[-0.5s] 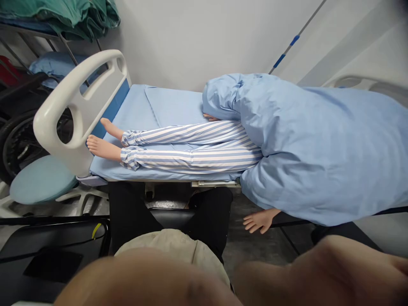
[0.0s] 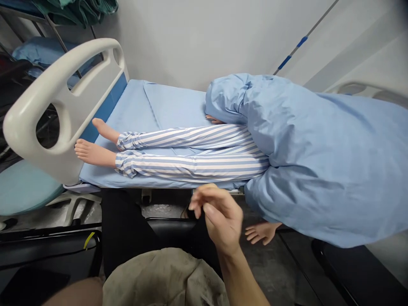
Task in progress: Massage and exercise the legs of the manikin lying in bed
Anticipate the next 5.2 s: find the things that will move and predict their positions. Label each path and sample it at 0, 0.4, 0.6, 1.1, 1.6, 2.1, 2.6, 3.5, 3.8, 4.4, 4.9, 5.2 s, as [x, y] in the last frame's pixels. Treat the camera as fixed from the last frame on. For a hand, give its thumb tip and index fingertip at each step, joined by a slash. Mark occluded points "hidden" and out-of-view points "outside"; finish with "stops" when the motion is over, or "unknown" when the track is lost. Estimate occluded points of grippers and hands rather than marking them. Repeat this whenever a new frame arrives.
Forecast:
right hand: [207, 206]/[202, 193] [159, 155]/[161, 164] [151, 147]/[156, 155] [152, 144]/[155, 152] [143, 147]/[145, 155] [149, 141]/[150, 153] [150, 141]/[150, 151] [160, 140]/[155, 150] [163, 140]/[158, 150] [172, 141]/[168, 151] [181, 140]/[174, 148] [179, 141]/[177, 142]

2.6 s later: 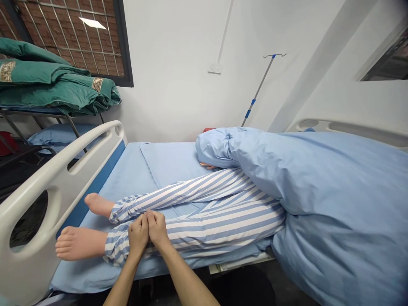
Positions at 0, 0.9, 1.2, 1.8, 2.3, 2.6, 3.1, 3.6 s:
left hand: [146, 216]/[150, 224] [156, 209]/[155, 219] [157, 207]/[158, 216] [163, 210]/[163, 221] [177, 204]/[175, 214] [178, 207]/[179, 217] [180, 210]/[179, 220] [186, 203]/[187, 216]
right hand: [149, 212]/[149, 225] [160, 208]/[154, 221] [163, 207]/[158, 220] [173, 207]/[170, 219] [182, 204]/[176, 215] [180, 205]/[178, 207] [186, 206]/[182, 218] [194, 203]/[192, 216]

